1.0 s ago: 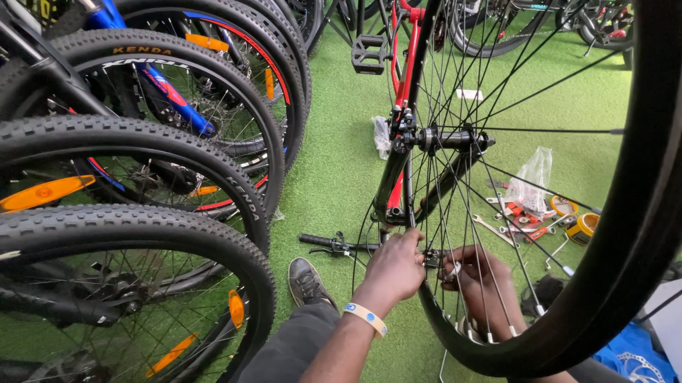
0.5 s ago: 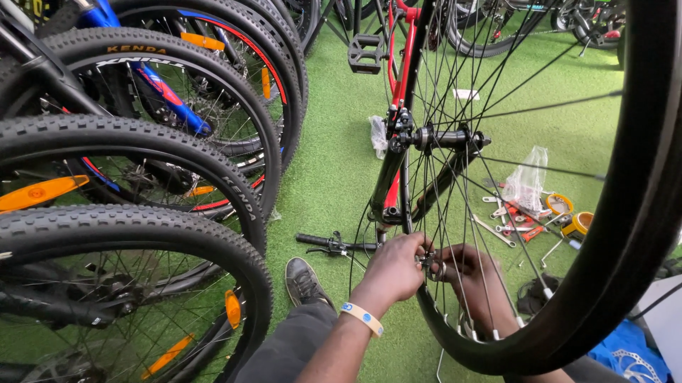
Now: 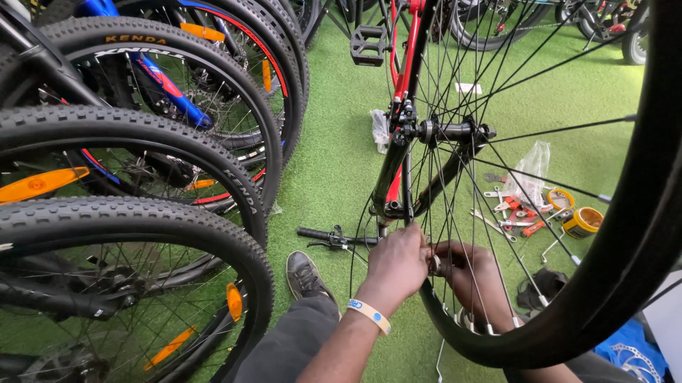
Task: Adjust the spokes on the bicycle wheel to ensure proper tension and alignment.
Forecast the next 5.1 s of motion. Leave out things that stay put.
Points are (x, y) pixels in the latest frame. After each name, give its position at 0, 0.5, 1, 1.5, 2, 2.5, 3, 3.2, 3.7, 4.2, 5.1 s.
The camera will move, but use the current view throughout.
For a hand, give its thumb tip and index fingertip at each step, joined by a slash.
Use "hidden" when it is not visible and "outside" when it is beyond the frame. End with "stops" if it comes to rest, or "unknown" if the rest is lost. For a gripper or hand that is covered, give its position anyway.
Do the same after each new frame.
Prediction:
left hand: (425, 256)/(420, 249) (425, 260)/(425, 260) (426, 269)/(425, 263) (430, 275)/(428, 268) (426, 274)/(426, 268) (420, 273)/(427, 269) (421, 279)/(423, 279) (414, 264)/(424, 267) (424, 262)/(425, 240) (426, 267)/(427, 250) (428, 274)/(433, 263)
right hand: (431, 268)/(426, 255) (431, 277)/(426, 254) (436, 276)/(427, 259) (440, 277)/(435, 259) (430, 283)/(437, 265) (430, 280)/(433, 262) (438, 266)/(428, 259) (436, 264)/(430, 255) (444, 253)/(444, 250) (429, 267)/(432, 257) (435, 276)/(431, 265)

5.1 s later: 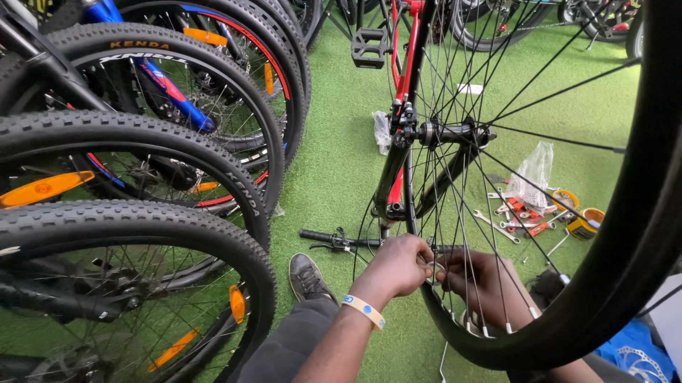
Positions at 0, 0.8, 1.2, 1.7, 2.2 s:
left hand: (429, 274)/(434, 263) (420, 284)/(432, 265) (420, 284)/(425, 271) (418, 279)/(421, 255) (413, 263)/(422, 227)
right hand: (437, 277)/(432, 266) (436, 279)/(432, 277) (435, 273)/(430, 266) (431, 266)/(421, 264) (435, 255)/(429, 248)

